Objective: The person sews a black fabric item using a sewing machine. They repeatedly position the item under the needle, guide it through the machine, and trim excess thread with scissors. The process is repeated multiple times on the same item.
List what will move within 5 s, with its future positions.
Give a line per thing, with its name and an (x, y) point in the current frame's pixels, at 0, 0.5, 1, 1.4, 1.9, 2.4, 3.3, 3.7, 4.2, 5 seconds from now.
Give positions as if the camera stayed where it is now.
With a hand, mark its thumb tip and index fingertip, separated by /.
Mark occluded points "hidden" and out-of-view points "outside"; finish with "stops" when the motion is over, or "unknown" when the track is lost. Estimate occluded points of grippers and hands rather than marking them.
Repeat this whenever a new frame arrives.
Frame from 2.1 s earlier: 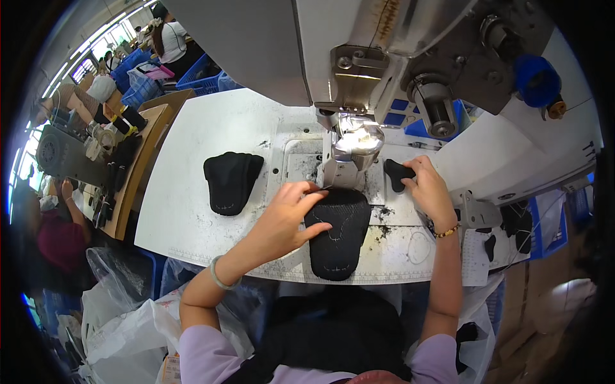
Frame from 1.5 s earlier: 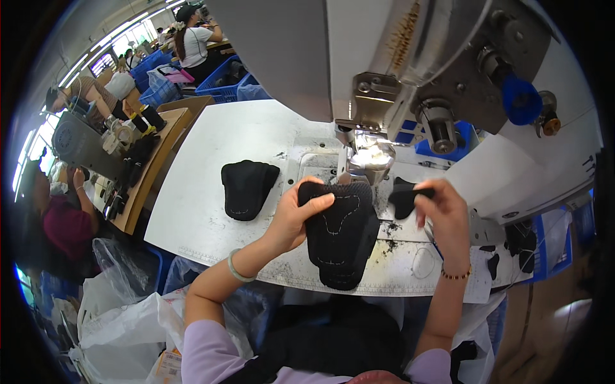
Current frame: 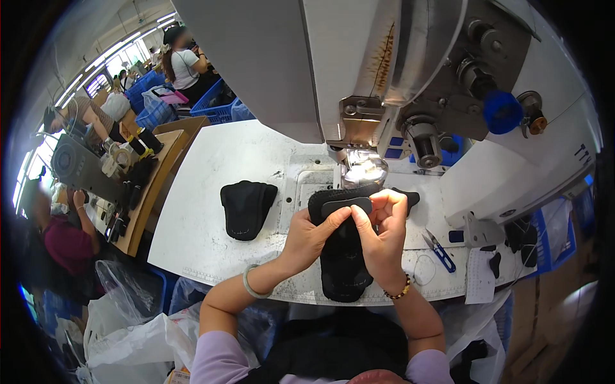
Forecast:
black mesh shoe tongue: (342, 228) (340, 221) (345, 195) (348, 195) (354, 199) (341, 190) (347, 186) (354, 185) (347, 184) (346, 189)
small black T-shaped patch: (346, 208) (346, 203) (339, 175) (341, 178) (345, 180) (336, 172) (332, 168) (325, 170) (323, 171) (332, 191)
left hand: (342, 211)/(350, 209) (335, 197)/(342, 194) (331, 163)/(339, 162) (333, 162)/(341, 159) (342, 172)/(345, 175) (334, 163)/(341, 156) (332, 167)/(341, 165) (332, 167)/(338, 170) (300, 154)/(322, 159) (330, 175)/(332, 170)
right hand: (355, 209)/(374, 197) (359, 236)/(347, 231) (358, 209)/(352, 180) (354, 206)/(355, 183) (364, 210)/(362, 184) (368, 208)/(355, 181) (382, 200)/(371, 189) (398, 188)/(387, 172) (391, 176)/(393, 167) (384, 195)/(379, 183)

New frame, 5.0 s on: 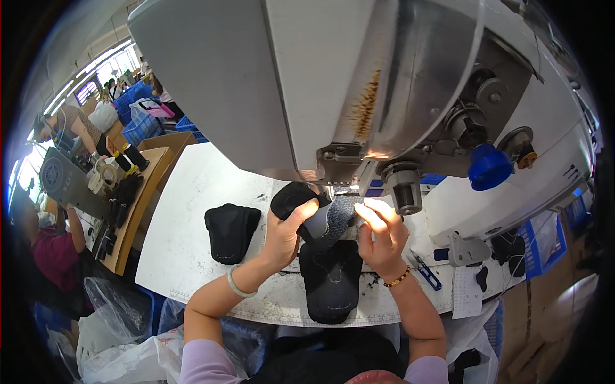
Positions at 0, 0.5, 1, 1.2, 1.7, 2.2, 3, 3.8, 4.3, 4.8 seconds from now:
black mesh shoe tongue: (329, 216) (329, 216) (324, 215) (333, 214) (341, 214) (341, 212) (329, 208) (338, 205) (337, 207) (319, 220)
small black T-shaped patch: (315, 218) (326, 218) (322, 215) (328, 216) (339, 218) (340, 214) (325, 202) (337, 201) (336, 205) (311, 219)
left hand: (313, 203)/(315, 197) (318, 206)/(322, 208) (295, 229)/(306, 218) (321, 230)/(317, 211) (323, 233)/(334, 221) (324, 228)/(335, 214) (313, 207)/(318, 198) (310, 216)/(323, 205) (312, 222)/(331, 209) (302, 223)/(321, 205)
right hand: (368, 220)/(362, 210) (352, 230)/(349, 223) (348, 234)/(340, 228) (346, 232)/(338, 229) (357, 232)/(355, 226) (361, 227)/(355, 223) (344, 222)/(340, 210) (337, 227)/(337, 213) (346, 218)/(346, 206) (350, 215)/(350, 205)

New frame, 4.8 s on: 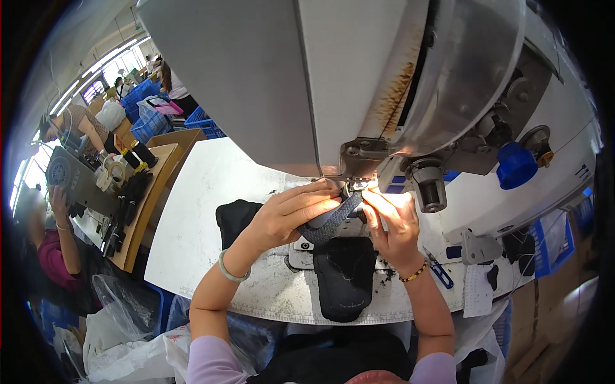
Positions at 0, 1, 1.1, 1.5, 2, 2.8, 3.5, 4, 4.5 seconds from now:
black mesh shoe tongue: (332, 217) (352, 213) (350, 211) (347, 209) (342, 199) (323, 207) (332, 217) (340, 220) (356, 221)
small black T-shaped patch: (325, 216) (349, 213) (348, 211) (345, 204) (340, 196) (323, 197) (326, 199) (331, 216) (335, 215)
left hand: (315, 220)/(335, 202) (323, 228)/(342, 202) (326, 223)/(341, 201) (329, 210)/(337, 197) (322, 199)/(333, 191) (326, 181)/(333, 180) (327, 199)/(337, 185) (329, 209)/(332, 199) (349, 221)/(344, 204)
right hand: (363, 212)/(365, 202) (365, 234)/(360, 226) (366, 232)/(359, 222) (364, 223)/(355, 212) (356, 222)/(354, 207) (359, 212)/(359, 197) (351, 232)/(341, 219) (362, 234)/(352, 222) (374, 228)/(374, 214)

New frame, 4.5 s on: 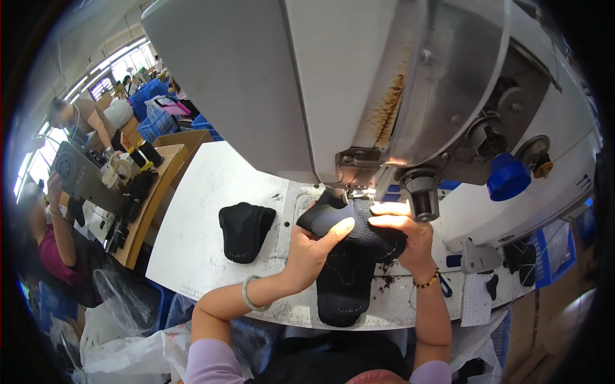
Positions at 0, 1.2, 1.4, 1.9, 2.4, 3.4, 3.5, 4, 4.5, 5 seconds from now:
black mesh shoe tongue: (356, 227) (343, 221) (342, 222) (246, 195) (246, 230) stops
small black T-shaped patch: (336, 220) (334, 204) (331, 201) (243, 181) hidden hidden hidden hidden hidden hidden
black mesh shoe tongue: (344, 284) (344, 284) (344, 284) (344, 284) (344, 284) (332, 262) (337, 265) (340, 266) (338, 265) (335, 260)
small black T-shaped patch: hidden hidden hidden (400, 227) (400, 227) (380, 277) (354, 271) (346, 246) (344, 244) (339, 246)
left hand: (349, 226)/(345, 209) (327, 197)/(335, 193) (320, 187)/(329, 182) (228, 180)/(237, 179) (248, 222)/(232, 208) (319, 236)/(321, 233) (321, 233)/(324, 231) (344, 247)/(350, 238) (342, 244)/(347, 238) (334, 239)/(340, 230)
right hand: (375, 234)/(374, 220) (374, 231)/(367, 219) (376, 228)/(372, 222) (423, 197)/(425, 184) (412, 218)/(414, 205) (386, 275)/(382, 257) (364, 276)/(364, 252) (359, 248)/(374, 230) (355, 246)/(372, 228) (383, 247)/(395, 237)

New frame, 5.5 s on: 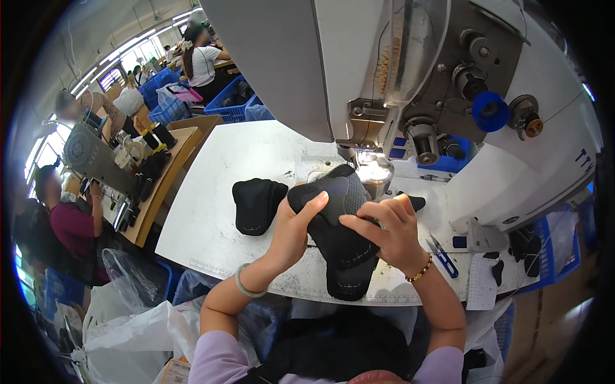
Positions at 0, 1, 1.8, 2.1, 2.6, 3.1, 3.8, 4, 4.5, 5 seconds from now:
black mesh shoe tongue: (338, 217) (353, 191) (352, 196) (348, 192) (346, 191) (351, 188) (355, 187) (357, 185) (352, 187) (348, 186)
small black T-shaped patch: (332, 202) (350, 175) (350, 179) (346, 174) (343, 171) (344, 170) (331, 167) (329, 171) (334, 170) (336, 185)
left hand: (324, 192)/(331, 189) (344, 161)/(347, 159) (345, 169)/(348, 171) (342, 167)/(348, 161) (343, 162)/(348, 157) (345, 162)/(351, 156) (340, 169)/(346, 169) (342, 171)/(348, 171) (324, 179)/(341, 194) (338, 173)/(344, 165)
right hand: (361, 230)/(346, 219) (369, 211)/(363, 182) (369, 216)/(359, 187) (372, 214)/(363, 185) (373, 201)/(361, 187) (372, 207)/(365, 183) (399, 200)/(385, 182) (400, 197)/(391, 182) (399, 179)/(396, 171) (391, 195)/(382, 184)

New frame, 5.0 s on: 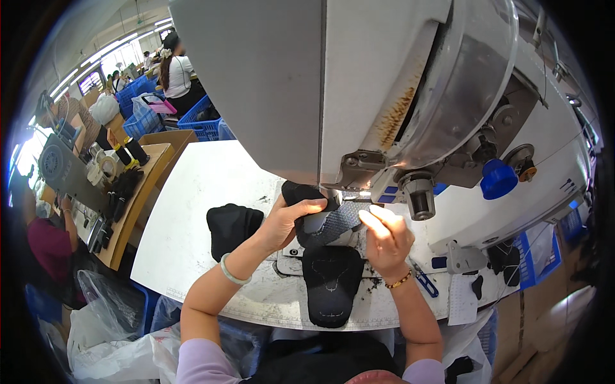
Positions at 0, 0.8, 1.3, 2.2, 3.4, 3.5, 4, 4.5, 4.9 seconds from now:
black mesh shoe tongue: (327, 217) (333, 221) (330, 216) (343, 218) (335, 213) (335, 213) (339, 212) (322, 213) (324, 222)
small black T-shaped patch: (315, 217) (333, 224) (329, 216) (343, 218) (331, 206) (331, 206) (335, 206) (315, 208) (317, 220)
left hand: (317, 204)/(323, 195) (334, 213)/(332, 217) (309, 241)/(321, 230) (324, 229)/(337, 217) (318, 212)/(327, 204) (317, 215)/(328, 205) (312, 220)/(329, 207) (311, 223)/(322, 199) (307, 227)/(329, 210)
right hand: (371, 224)/(363, 216) (361, 235)/(358, 223) (359, 238)/(347, 232) (362, 231)/(354, 223) (350, 222)/(353, 208) (352, 222)/(356, 208) (343, 234)/(344, 225) (348, 222)/(349, 212) (351, 228)/(356, 215)

